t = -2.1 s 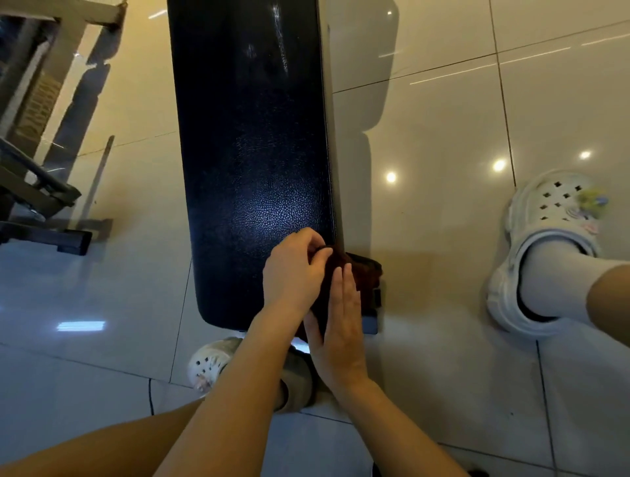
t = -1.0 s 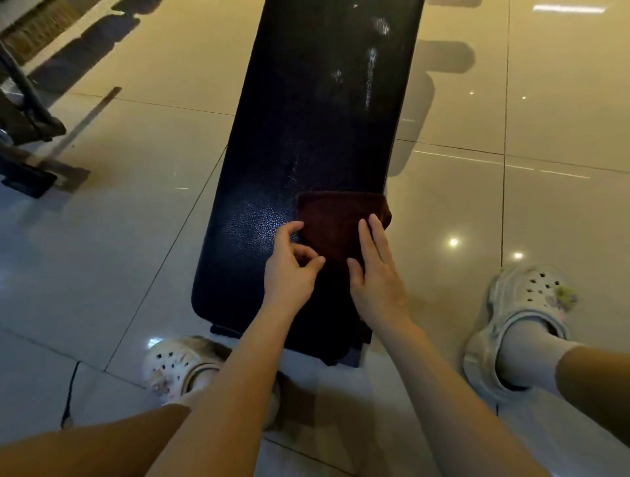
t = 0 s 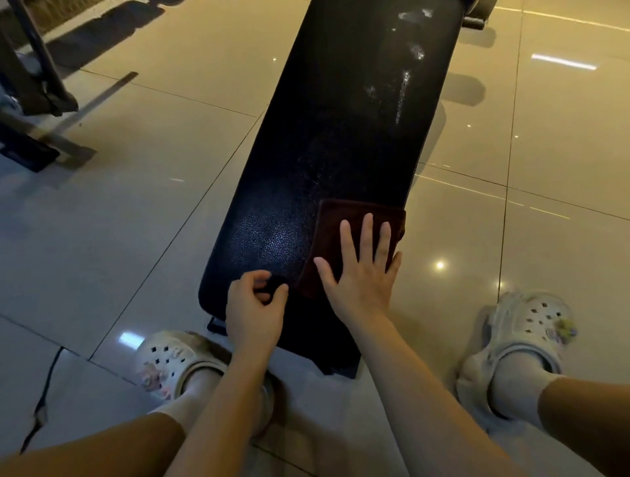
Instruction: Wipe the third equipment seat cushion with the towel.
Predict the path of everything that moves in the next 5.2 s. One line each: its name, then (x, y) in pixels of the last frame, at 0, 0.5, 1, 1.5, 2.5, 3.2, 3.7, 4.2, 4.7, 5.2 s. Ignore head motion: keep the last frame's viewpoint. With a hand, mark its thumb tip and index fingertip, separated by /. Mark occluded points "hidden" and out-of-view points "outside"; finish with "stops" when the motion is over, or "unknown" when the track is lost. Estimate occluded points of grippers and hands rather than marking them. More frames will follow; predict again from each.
dark red towel: (354, 246) (362, 240) (384, 220) (375, 244) (384, 211) (394, 177) (418, 108) (424, 83) (391, 190) (356, 255)
left hand: (283, 284)/(270, 273) (325, 199)/(323, 186) (345, 166)/(328, 152) (353, 207)/(343, 186) (348, 167)/(356, 160) (374, 145)/(369, 129) (343, 139)/(324, 120) (337, 142)/(319, 124) (336, 146)/(323, 125) (236, 250)/(230, 234)
right hand: (320, 258)/(346, 223) (352, 250)/(382, 230) (377, 221)/(391, 202) (348, 246)/(383, 220) (416, 185)/(422, 174) (401, 149)/(432, 126) (431, 73)/(453, 53) (437, 50)/(460, 30) (391, 164)/(426, 138) (324, 254)/(336, 228)

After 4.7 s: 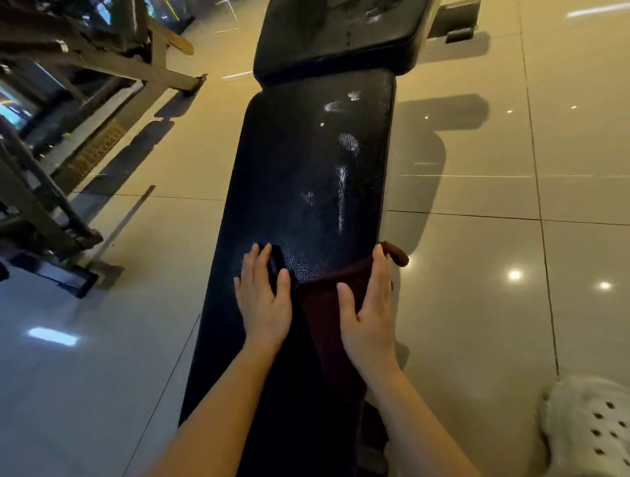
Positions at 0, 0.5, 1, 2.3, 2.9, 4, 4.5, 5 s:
dark red towel: (345, 315) (323, 395) (268, 304) (272, 429) (246, 425) (240, 446) (260, 429) (259, 433)
left hand: (282, 266)/(268, 243) (185, 416)/(189, 384) (163, 389)/(160, 371) (201, 384)/(204, 372) (278, 426)/(244, 421) outside (197, 446)/(199, 436) (185, 382)/(183, 380)
right hand: (341, 280)/(374, 243) (285, 400)/(300, 357) (205, 330)/(212, 289) (242, 337)/(245, 331) (208, 355)/(230, 331) (209, 342)/(216, 329) (229, 335)/(227, 321) (230, 329)/(228, 320)

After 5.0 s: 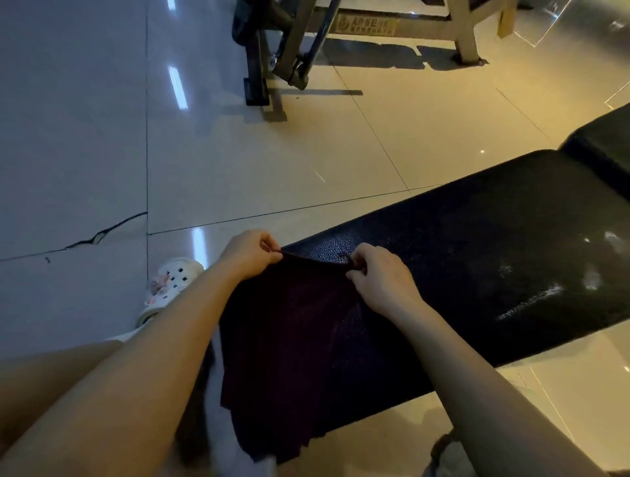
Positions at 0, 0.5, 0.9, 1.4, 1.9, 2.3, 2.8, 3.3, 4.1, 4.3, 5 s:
dark red towel: (285, 339) (355, 401) outside (453, 343) (444, 324) (454, 309) (505, 285) (484, 314) (494, 316) (484, 326) (474, 322)
left hand: (280, 253)/(280, 250) (313, 296)/(329, 276) (444, 294)/(463, 288) (483, 269)/(483, 241) (499, 319)/(470, 278) (510, 310)/(481, 267) (577, 301)/(554, 250) (559, 324)/(527, 271) (566, 337)/(549, 291) (527, 315)/(505, 276) (531, 309)/(503, 272)
right hand: (348, 268)/(351, 260) (461, 344)/(449, 322) outside (559, 333)/(555, 323) (619, 274)/outside outside outside outside outside outside outside

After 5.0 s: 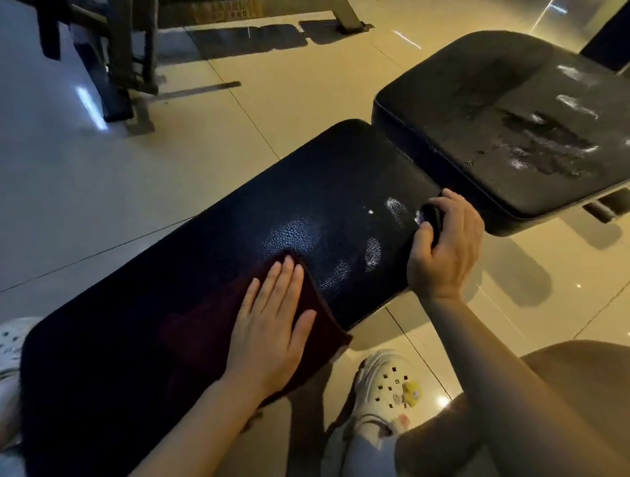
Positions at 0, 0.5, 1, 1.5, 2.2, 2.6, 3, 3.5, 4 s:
dark red towel: (258, 329) (248, 331) (280, 311) (328, 259) (340, 236) (363, 252) (368, 216) (377, 237) (323, 273)
left hand: (313, 301)/(298, 263) (311, 322)/(305, 280) (346, 295)/(336, 256) (403, 243)/(400, 203) (388, 206)/(374, 168) (448, 226)/(431, 182) (440, 167)/(407, 134) (452, 211)/(442, 162) (363, 235)/(342, 196)
right hand: (424, 223)/(428, 205) (422, 222)/(428, 203) (439, 215)/(444, 199) (451, 209)/(442, 199) (443, 222)/(450, 195) (461, 211)/(474, 187) (477, 209)/(486, 180) (473, 204)/(474, 176) (450, 199)/(452, 175)

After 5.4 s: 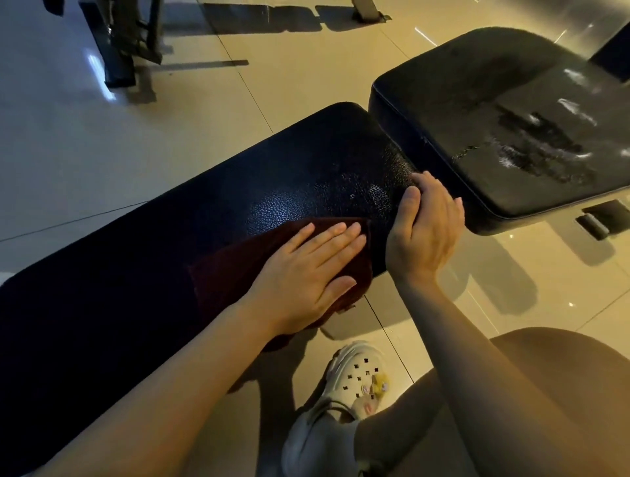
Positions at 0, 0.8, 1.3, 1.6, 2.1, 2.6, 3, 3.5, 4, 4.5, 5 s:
dark red towel: (283, 277) (276, 293) (294, 267) (272, 312) (268, 329) (273, 336) (304, 277) (300, 283) (300, 289) (311, 273) (333, 252)
left hand: (351, 273)/(355, 236) (340, 289)/(338, 257) (359, 237)/(349, 194) (342, 297)/(328, 245) (352, 301)/(322, 248) (352, 323)/(316, 253) (381, 251)/(371, 203) (382, 261)/(369, 212) (354, 291)/(341, 240) (380, 256)/(364, 205) (409, 220)/(393, 183)
right hand: (420, 188)/(411, 178) (414, 187)/(411, 176) (415, 189)/(414, 173) (412, 192)/(411, 166) (455, 236)/(436, 184) (457, 245)/(450, 176) (407, 237)/(413, 166) (394, 263)/(413, 182) (409, 270)/(410, 175) (426, 249)/(417, 160) (434, 244)/(419, 154)

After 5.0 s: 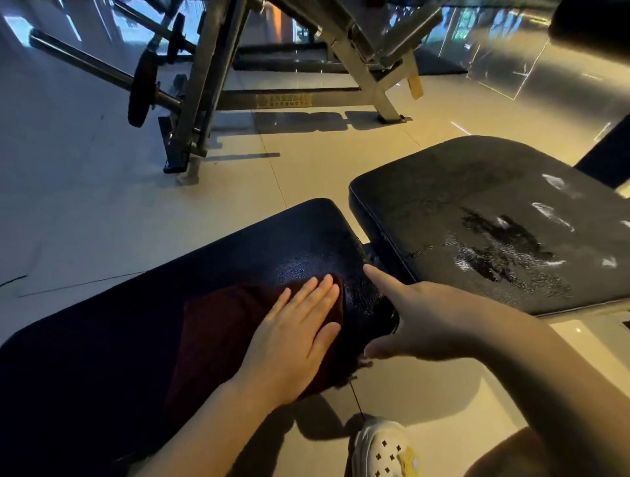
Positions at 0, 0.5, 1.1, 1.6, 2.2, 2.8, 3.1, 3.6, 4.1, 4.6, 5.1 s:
dark red towel: (261, 344) (263, 344) (263, 345) (289, 320) (289, 301) (288, 327) (262, 277) (296, 291) (300, 302) (296, 330) (302, 316)
left hand: (338, 319)/(337, 278) (334, 309)/(328, 268) (339, 313)/(337, 273) (362, 270)/(350, 232) (357, 246)/(343, 216) (371, 307)/(358, 260) (313, 225)/(294, 208) (352, 235)/(332, 206) (359, 245)/(340, 212) (375, 297)/(355, 257) (389, 302)/(387, 260)
right hand: (360, 349)/(359, 254) (365, 358)/(367, 265) (358, 346)/(367, 277) (415, 272)/(418, 253) (417, 271)/(423, 244) (415, 272)/(424, 241) (421, 274)/(427, 245) (417, 273)/(424, 243) (418, 274)/(424, 245) (420, 275)/(425, 251) (421, 275)/(425, 254)

